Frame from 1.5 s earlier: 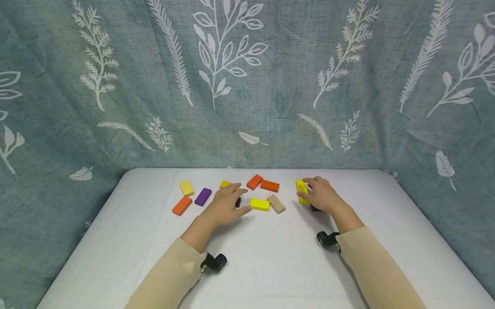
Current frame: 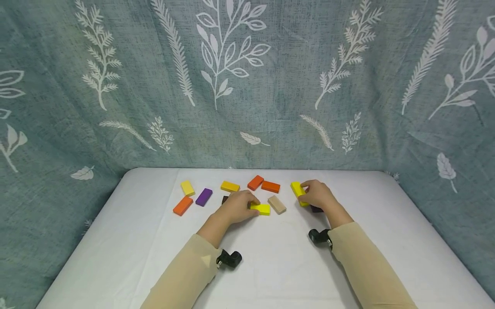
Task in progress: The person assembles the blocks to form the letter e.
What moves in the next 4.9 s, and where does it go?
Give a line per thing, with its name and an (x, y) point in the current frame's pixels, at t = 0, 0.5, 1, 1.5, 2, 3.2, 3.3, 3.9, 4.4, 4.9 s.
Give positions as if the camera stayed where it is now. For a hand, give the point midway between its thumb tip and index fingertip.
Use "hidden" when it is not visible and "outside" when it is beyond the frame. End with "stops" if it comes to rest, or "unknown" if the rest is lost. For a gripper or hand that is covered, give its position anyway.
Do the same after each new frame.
short bright yellow block: (261, 209) (257, 212) (251, 217) (247, 220) (246, 222) (249, 217) (249, 216) (248, 211) stops
long bright yellow block: (299, 193) (295, 195) (287, 206) (278, 218) (276, 224) (273, 217) (273, 216) (272, 211) stops
tan wooden block: (277, 204) (277, 204) (277, 204) (277, 204) (277, 204) (274, 201) (273, 200) (272, 197) stops
left hand: (265, 206) (262, 210) (256, 215) (253, 218) (252, 220) (252, 213) (253, 212) (253, 207) stops
right hand: (303, 191) (300, 194) (294, 206) (285, 216) (283, 221) (284, 214) (283, 213) (282, 209) stops

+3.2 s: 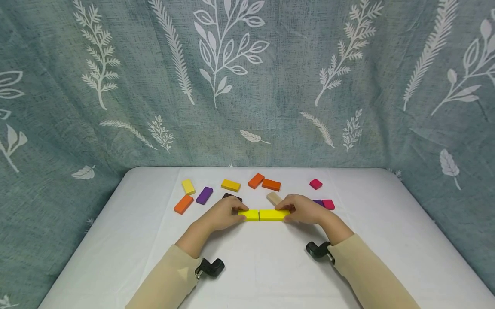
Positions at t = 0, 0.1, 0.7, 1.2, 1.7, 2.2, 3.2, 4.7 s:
left hand: (253, 212) (253, 210) (253, 206) (254, 205) (255, 204) (255, 204) (266, 204) (265, 204)
right hand: (284, 212) (284, 211) (282, 207) (283, 205) (285, 204) (285, 204) (285, 203) (288, 192)

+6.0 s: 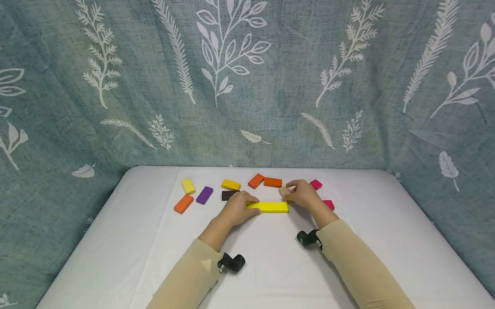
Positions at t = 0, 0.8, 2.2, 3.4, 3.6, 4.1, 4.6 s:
right hand: (289, 190) (289, 190) (279, 179) (278, 180) (278, 180) (278, 181) (278, 173)

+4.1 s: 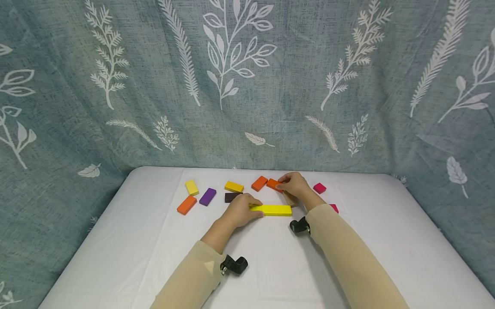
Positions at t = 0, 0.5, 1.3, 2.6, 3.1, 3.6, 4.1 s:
right hand: (282, 183) (282, 176) (265, 178) stops

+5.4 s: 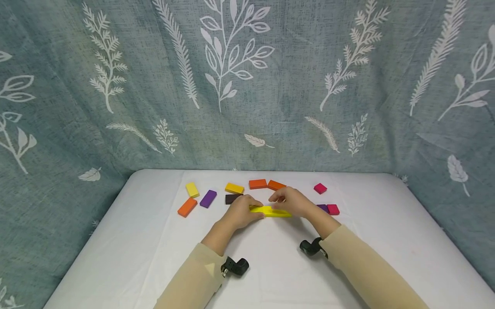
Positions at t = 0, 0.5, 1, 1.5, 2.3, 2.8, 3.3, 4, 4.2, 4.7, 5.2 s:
left hand: (269, 208) (269, 208) (269, 208) (270, 208) (247, 185) stops

